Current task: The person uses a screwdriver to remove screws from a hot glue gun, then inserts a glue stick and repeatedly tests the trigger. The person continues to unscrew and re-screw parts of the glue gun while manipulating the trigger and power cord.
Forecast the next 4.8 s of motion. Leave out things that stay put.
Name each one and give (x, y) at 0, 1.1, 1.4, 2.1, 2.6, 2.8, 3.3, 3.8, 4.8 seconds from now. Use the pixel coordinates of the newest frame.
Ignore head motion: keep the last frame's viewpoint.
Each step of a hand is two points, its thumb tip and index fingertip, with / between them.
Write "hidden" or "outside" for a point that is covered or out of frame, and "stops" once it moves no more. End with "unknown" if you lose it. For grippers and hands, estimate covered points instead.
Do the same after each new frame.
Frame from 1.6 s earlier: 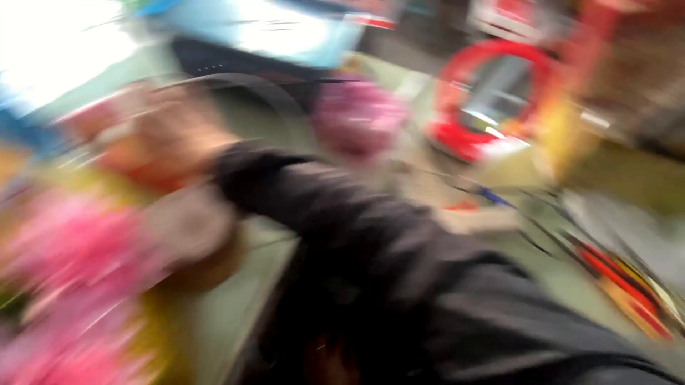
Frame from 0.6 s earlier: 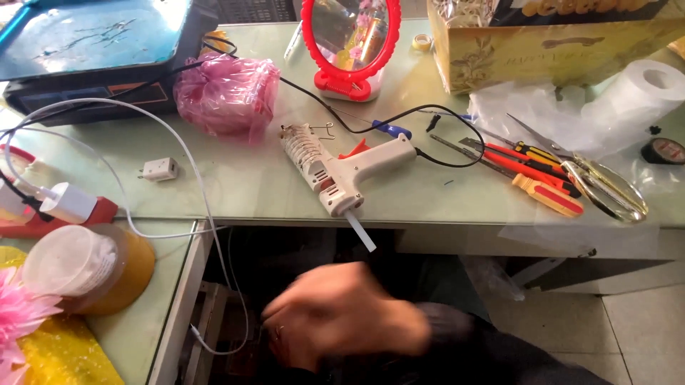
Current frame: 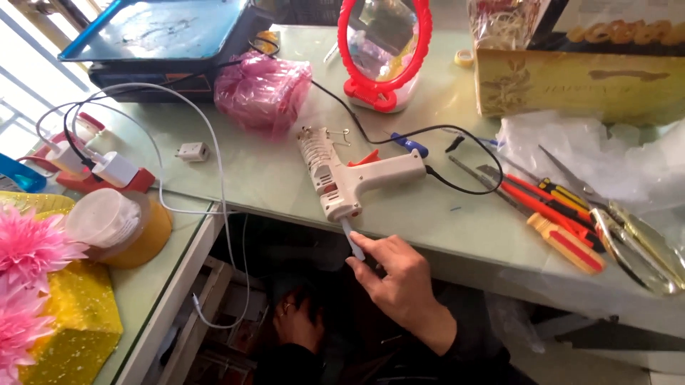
left hand: (320, 311)/(313, 299) (322, 310)/(314, 298) (322, 310)/(315, 299) (331, 203)/(325, 222) (338, 196)/(333, 208) (338, 197)/(335, 211) (325, 212)/(322, 223) (321, 214)/(322, 224) (330, 212)/(327, 225)
right hand: (350, 261)/(352, 234) (392, 202)/(385, 194) (364, 212)/(363, 192) (361, 213)/(357, 199) (361, 216)/(355, 201) (360, 214)/(353, 202) (375, 199)/(371, 162) (361, 215)/(358, 171) (370, 210)/(360, 172)

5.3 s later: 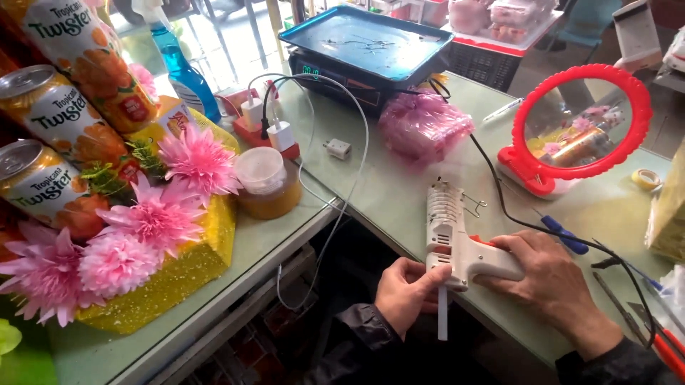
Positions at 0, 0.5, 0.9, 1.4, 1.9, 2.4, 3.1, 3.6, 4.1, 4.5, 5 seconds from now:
left hand: (450, 266)/(429, 275) (255, 97)/(258, 93) (264, 114)/(254, 108) (266, 114)/(253, 110) (260, 114)/(252, 113) (255, 113)/(248, 111) (251, 116)/(248, 115) (257, 119)/(244, 121) (265, 108)/(257, 110) (385, 226)/(384, 224) (514, 314)/(547, 275)
right hand: (481, 282)/(493, 244) (476, 276)/(488, 234) (476, 276)/(486, 233) (476, 276)/(486, 230) (501, 308)/(510, 291) unknown

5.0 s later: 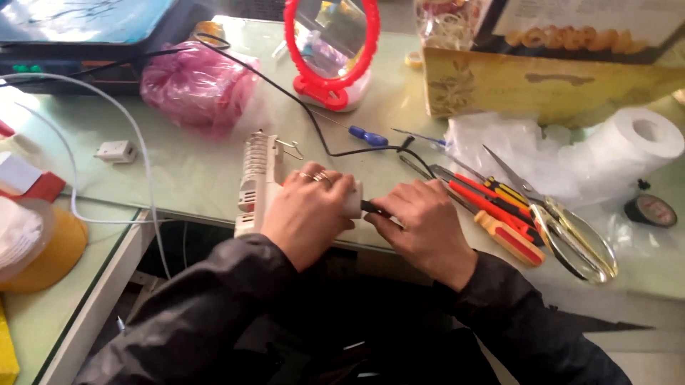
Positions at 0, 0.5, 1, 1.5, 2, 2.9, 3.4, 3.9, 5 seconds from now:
white hot glue gun with orange trigger and black cord: (268, 195) (275, 189) (268, 192) (264, 202) (260, 204) (279, 201) (275, 202) (272, 204) (281, 194)
left hand: (347, 228)/(350, 181) (356, 234)/(347, 186) (352, 229)/(351, 186) (337, 213)/(339, 209) (244, 209)/(233, 183) (270, 228)/(275, 242) (271, 228)/(280, 240) (266, 231)/(273, 245) (279, 290)/(251, 275)
right hand: (365, 214)/(374, 210) (371, 213)/(375, 213) (368, 218)/(376, 209) (360, 218)/(362, 207) (340, 228)/(331, 211) (304, 246)/(303, 235) (291, 238)/(295, 233) (292, 242)/(284, 229) (340, 190)/(342, 179)

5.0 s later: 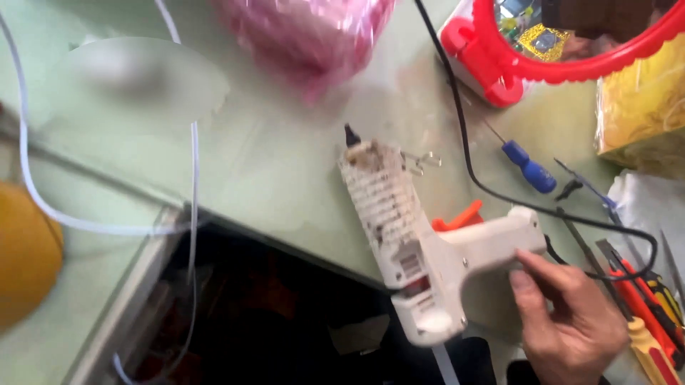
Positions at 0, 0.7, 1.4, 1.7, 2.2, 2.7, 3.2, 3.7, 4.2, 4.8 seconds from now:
white hot glue gun with orange trigger and black cord: (437, 259) (437, 259) (437, 263) (430, 261) (433, 259) (430, 256) (436, 255) (434, 254) (438, 259) (437, 302)
left hand: (306, 283)/(269, 252) (302, 267)/(267, 252) (304, 278)/(261, 251) (307, 281)/(265, 256) (310, 279)/(266, 253) (313, 278)/(268, 253) (304, 281)/(270, 255) (311, 282)/(268, 254) (300, 274)/(277, 267) (463, 364)/(464, 338)
right hand: (521, 271)/(527, 255) (520, 272)/(528, 253) (483, 311)/(474, 242) (473, 311)/(493, 245) (469, 311)/(492, 250) (465, 310)/(491, 250) (468, 312)/(496, 250) (465, 310)/(499, 252) (510, 317)/(555, 269) outside

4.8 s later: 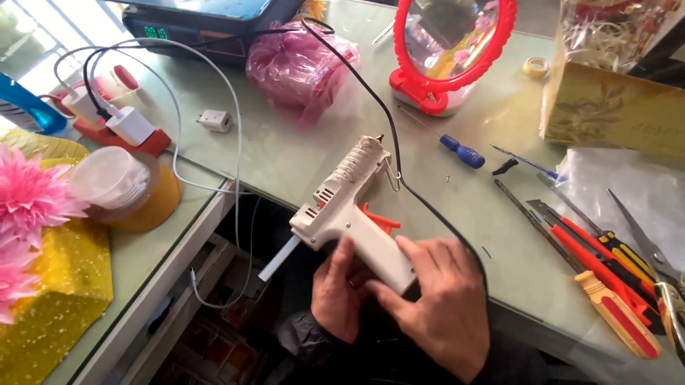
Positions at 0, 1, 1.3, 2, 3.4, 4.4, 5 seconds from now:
white hot glue gun with orange trigger and black cord: (342, 212) (346, 210) (347, 208) (346, 210) (347, 208) (379, 134) (371, 143)
left hand: (345, 238)/(366, 241) (351, 234)/(351, 231) (350, 233)/(350, 235) (371, 232)/(369, 234) (364, 229)/(376, 232) (443, 217)/(427, 184) (420, 207)/(418, 185)
right hand: (368, 283)/(398, 241) (397, 225)/(393, 225) (399, 222)/(396, 226) (386, 226)/(384, 231) (381, 280)/(389, 224) (488, 184)/(470, 170) (463, 206)/(451, 174)

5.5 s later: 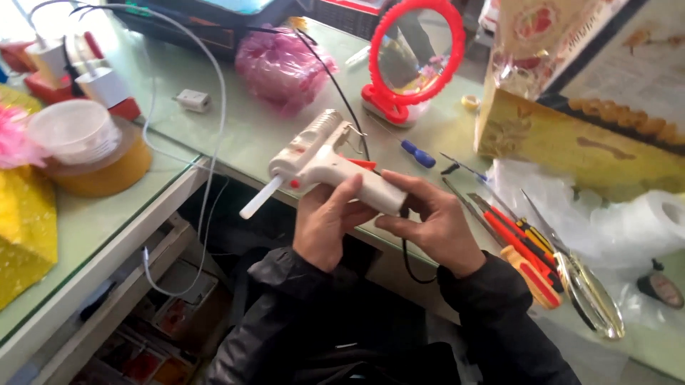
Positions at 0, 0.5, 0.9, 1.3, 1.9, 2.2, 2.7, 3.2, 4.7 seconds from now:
white hot glue gun with orange trigger and black cord: (327, 165) (321, 158) (336, 150) (340, 152) (345, 151) (332, 153) (313, 171) (322, 191) (339, 178)
left hand: (364, 167)/(359, 165) (333, 172)/(337, 173) (326, 181)/(345, 152) (309, 193)/(334, 192) (351, 175)/(358, 155) (363, 177)/(365, 169) (350, 189)/(356, 180) (370, 195)/(358, 200) (330, 206)/(305, 168)
right hand: (376, 229)/(386, 173) (417, 238)/(430, 180) (415, 266)/(416, 222) (418, 275)/(418, 233) (415, 259)/(416, 226) (395, 232)/(412, 186) (366, 236)/(377, 186) (376, 235)/(377, 193) (383, 210)/(377, 152)

